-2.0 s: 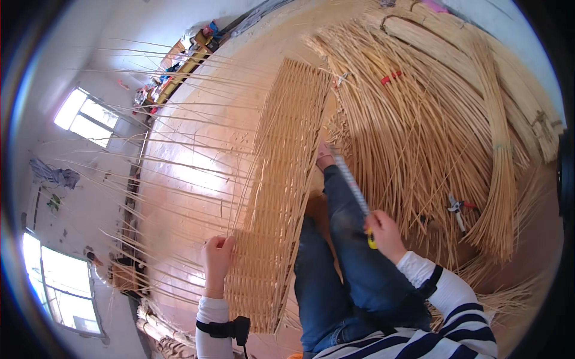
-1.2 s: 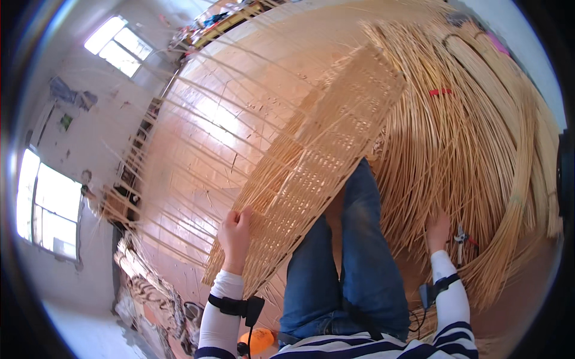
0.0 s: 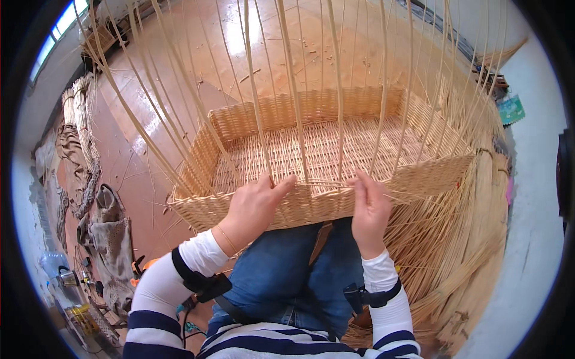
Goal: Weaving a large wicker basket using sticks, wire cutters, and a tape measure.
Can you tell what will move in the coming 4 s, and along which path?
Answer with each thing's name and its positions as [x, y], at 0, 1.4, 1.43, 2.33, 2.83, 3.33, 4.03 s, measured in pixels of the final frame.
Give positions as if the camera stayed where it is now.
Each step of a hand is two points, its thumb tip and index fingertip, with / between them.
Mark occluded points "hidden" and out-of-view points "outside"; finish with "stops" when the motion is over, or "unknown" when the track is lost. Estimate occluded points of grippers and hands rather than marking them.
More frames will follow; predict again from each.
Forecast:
rectangular wicker basket: [319, 157] [324, 156] [324, 157] [336, 159] [357, 164] [386, 166] [387, 166]
thin wicker weaving strand: [377, 189] [356, 182] [356, 181] [368, 189] [390, 175] [359, 101] [382, 171]
left hand: [272, 195]/[286, 183] [306, 184]/[302, 184] [306, 184]/[302, 183] [299, 178]/[303, 171] [324, 176]/[320, 173] [327, 177]/[326, 173] [341, 164]/[339, 162]
right hand: [357, 186]/[359, 168] [361, 189]/[357, 186] [362, 185]/[358, 182] [340, 191]/[340, 186] [356, 178]/[366, 166] [359, 140]/[365, 117] [378, 173]/[381, 170]

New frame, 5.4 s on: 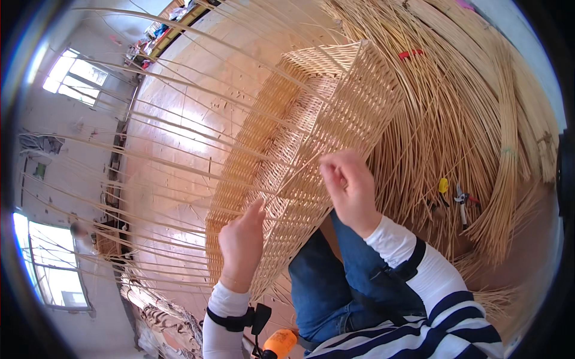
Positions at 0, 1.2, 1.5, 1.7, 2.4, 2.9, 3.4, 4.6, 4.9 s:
rectangular wicker basket: [296, 157] [303, 150] [306, 147] [303, 147] [308, 142] [311, 147] [318, 150] [277, 177] [287, 167]
yellow tape measure: [443, 186] [443, 186] [443, 186] [443, 186] [443, 186] [443, 186] [434, 186] [340, 243] [328, 243]
thin wicker weaving strand: [305, 167] [296, 153] [270, 185] [274, 180] [287, 161] hidden hidden hidden hidden
left hand: [258, 214]/[259, 203] [272, 195]/[273, 190] [272, 195]/[274, 188] [271, 197]/[273, 191] [273, 182]/[270, 165] [289, 171]/[290, 157] [264, 154]/[272, 134] [232, 217]/[226, 210] [229, 197]/[228, 189]
right hand: [326, 165]/[323, 154] [295, 135]/[289, 120] [274, 184]/[279, 179] [264, 183]/[269, 180] [293, 163]/[298, 152] [297, 153]/[310, 140] [434, 189]/[436, 180] [333, 241]/[334, 233] [317, 224]/[317, 221]

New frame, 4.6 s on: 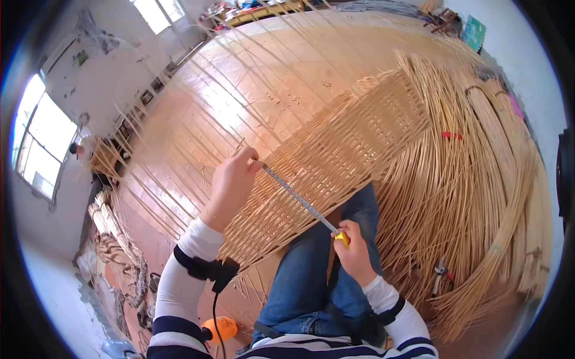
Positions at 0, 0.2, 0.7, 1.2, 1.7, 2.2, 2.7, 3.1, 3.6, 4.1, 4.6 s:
rectangular wicker basket: [319, 166] [325, 166] [317, 163] [331, 163] [330, 159] [320, 164] [319, 165] [308, 162] [331, 165] [313, 171] [303, 175]
yellow tape measure: [341, 239] [333, 238] [338, 229] [356, 230] [368, 214] [311, 262] [325, 237] [323, 235] [409, 264] [427, 268] [427, 268]
left hand: [268, 177]/[265, 171] [271, 162]/[271, 158] [265, 160]/[267, 157] [286, 140]/[284, 138] [293, 136]/[292, 138] [229, 189]/[234, 179] [257, 172]/[261, 168] [251, 167]/[255, 164] [267, 187]/[269, 181] [303, 191]/[309, 183] [320, 262]/[326, 255]
right hand: [333, 239]/[336, 234] [324, 222]/[323, 221] [323, 222]/[318, 223] [339, 212]/[336, 216] [350, 207]/[346, 211] [296, 248]/[297, 250] [314, 229]/[316, 231] [312, 225]/[313, 225] [419, 246]/[416, 247] [400, 215]/[405, 204] [349, 187]/[348, 180]

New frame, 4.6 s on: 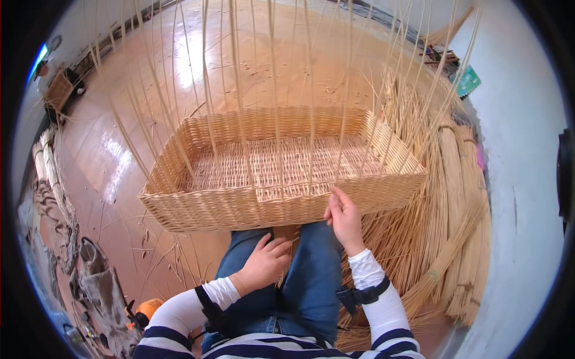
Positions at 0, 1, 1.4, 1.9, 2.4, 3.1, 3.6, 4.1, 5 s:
rectangular wicker basket: [283, 171] [293, 177] [301, 175] [303, 174] [309, 174] [312, 174] [309, 176] [285, 172] [304, 170]
left hand: [281, 265]/[289, 258] [251, 192]/[250, 190] [261, 194]/[260, 193] [279, 194]/[287, 187] [332, 195]/[337, 188] [336, 188]/[340, 184] [333, 198]/[351, 189] [338, 212]/[354, 186] [221, 165]/[198, 167]
right hand: [331, 197]/[328, 189] [328, 218]/[330, 210] [335, 204]/[334, 198] [357, 196]/[358, 185] [363, 195]/[372, 190] [365, 193]/[370, 194] [367, 186]/[365, 187] [367, 185]/[361, 184] [364, 190]/[361, 188]

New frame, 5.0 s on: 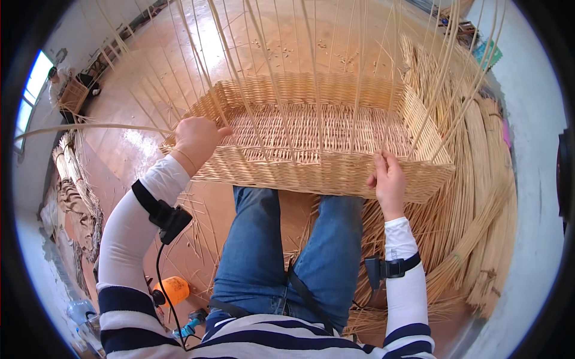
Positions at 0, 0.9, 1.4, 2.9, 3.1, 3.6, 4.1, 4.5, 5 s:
rectangular wicker basket: [310, 135] [329, 137] [313, 145] [289, 136] [288, 138] [284, 138] [312, 138] [312, 138] [304, 139]
red-handled wire cutters: [405, 264] [405, 264] [405, 264] [288, 165] [273, 153] [267, 158] [356, 254] [374, 282] [400, 282]
thin wicker weaving strand: hidden hidden hidden [285, 178] [285, 182] [286, 190] hidden hidden hidden
left hand: [227, 135]/[205, 140] [348, 140]/[336, 141] [333, 225]/[333, 220] [273, 162]/[276, 160] [276, 165]/[280, 160] [277, 172]/[285, 167] [226, 207]/[225, 199] [373, 229]/[386, 217] [406, 226]/[415, 211]
right hand: [378, 156]/[375, 154] [364, 162]/[367, 153] [399, 270]/[405, 266] [307, 190]/[311, 164] [287, 173]/[295, 155] [283, 180]/[289, 152] [355, 275]/[359, 259] [364, 297]/[357, 294] [395, 279]/[393, 277]

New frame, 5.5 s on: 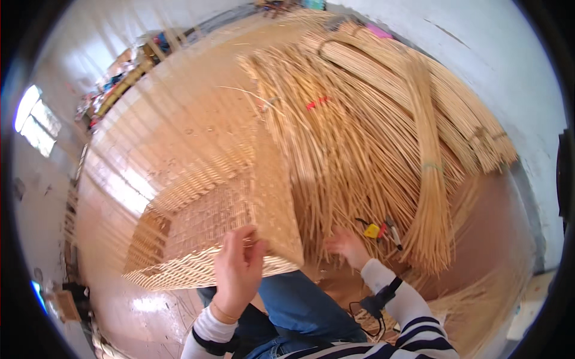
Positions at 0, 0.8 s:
rectangular wicker basket: [220, 220] [255, 203]
left hand: [262, 244]/[252, 233] [363, 218]/[345, 199]
right hand: [339, 231]/[334, 230] [365, 246]/[336, 239]

